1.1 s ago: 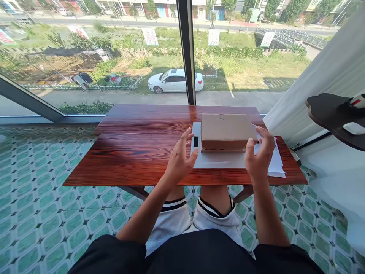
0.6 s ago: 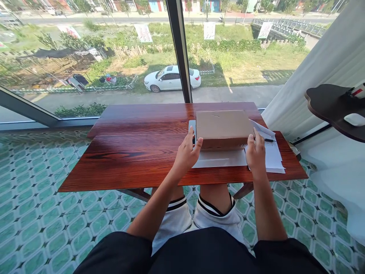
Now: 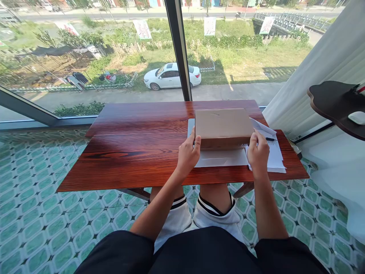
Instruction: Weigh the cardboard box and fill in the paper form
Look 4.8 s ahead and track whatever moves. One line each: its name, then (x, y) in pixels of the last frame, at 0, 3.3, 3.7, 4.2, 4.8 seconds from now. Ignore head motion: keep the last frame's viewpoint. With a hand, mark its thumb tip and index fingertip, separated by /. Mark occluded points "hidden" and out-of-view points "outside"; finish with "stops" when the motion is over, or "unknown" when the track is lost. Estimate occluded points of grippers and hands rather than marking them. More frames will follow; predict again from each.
brown cardboard box: (224, 128) (143, 142) (147, 142) stops
black pen: (267, 139) (267, 139) (267, 139) (267, 139) (258, 132)
left hand: (199, 136)/(197, 126) (108, 158)/(98, 143) (164, 160)/(170, 161) (254, 188)/(275, 194) (274, 182)/(285, 175)
right hand: (254, 134)/(250, 129) (169, 156)/(172, 140) (214, 135)/(211, 127) (261, 129)/(260, 125) (270, 137)/(268, 134)

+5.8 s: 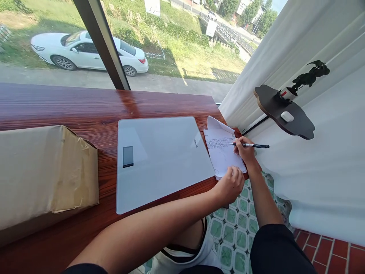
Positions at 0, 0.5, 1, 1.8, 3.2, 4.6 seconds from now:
black pen: (250, 145) (248, 144) (248, 144) (248, 143) (253, 146) (222, 138)
left hand: (240, 186)/(241, 171) (241, 186)/(241, 171) (241, 187)/(241, 171) (241, 186)/(242, 171) (241, 186)/(241, 172) (158, 238)/(159, 237)
right hand: (235, 139)/(234, 145) (233, 139)/(234, 146) (233, 139)/(234, 146) (234, 139)/(234, 146) (242, 133)/(242, 134) (236, 137)/(232, 137)

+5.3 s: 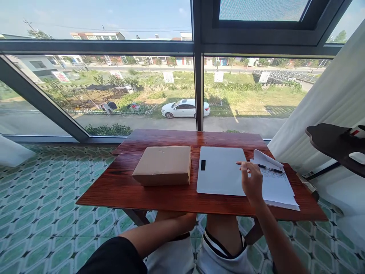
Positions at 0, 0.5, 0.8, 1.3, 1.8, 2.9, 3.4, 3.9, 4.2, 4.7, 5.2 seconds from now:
brown cardboard box: (164, 165) (164, 165) (164, 165) (164, 165) (164, 165) (164, 164) (165, 164) (178, 158) (193, 157) (214, 155) (230, 154)
right hand: (243, 165)/(236, 166) (197, 190)/(194, 191) (198, 189)/(194, 190) (197, 179)/(195, 175) (192, 174)/(194, 160) (183, 177)/(185, 164) (184, 176)/(187, 161) (209, 165)/(203, 158) (224, 163)/(218, 156) (247, 160)/(238, 156) (263, 160)/(256, 156)

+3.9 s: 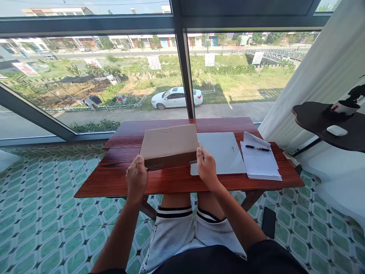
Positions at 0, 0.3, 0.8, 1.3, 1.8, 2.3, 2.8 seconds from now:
brown cardboard box: (170, 146) (185, 144) (206, 140) (221, 138) (224, 139) stops
right hand: (199, 148)/(193, 144) (213, 145)/(208, 140) (235, 141)/(227, 139) (250, 140)/(244, 137) (252, 142)/(247, 147) (251, 143)/(247, 150) (261, 144)/(253, 142)

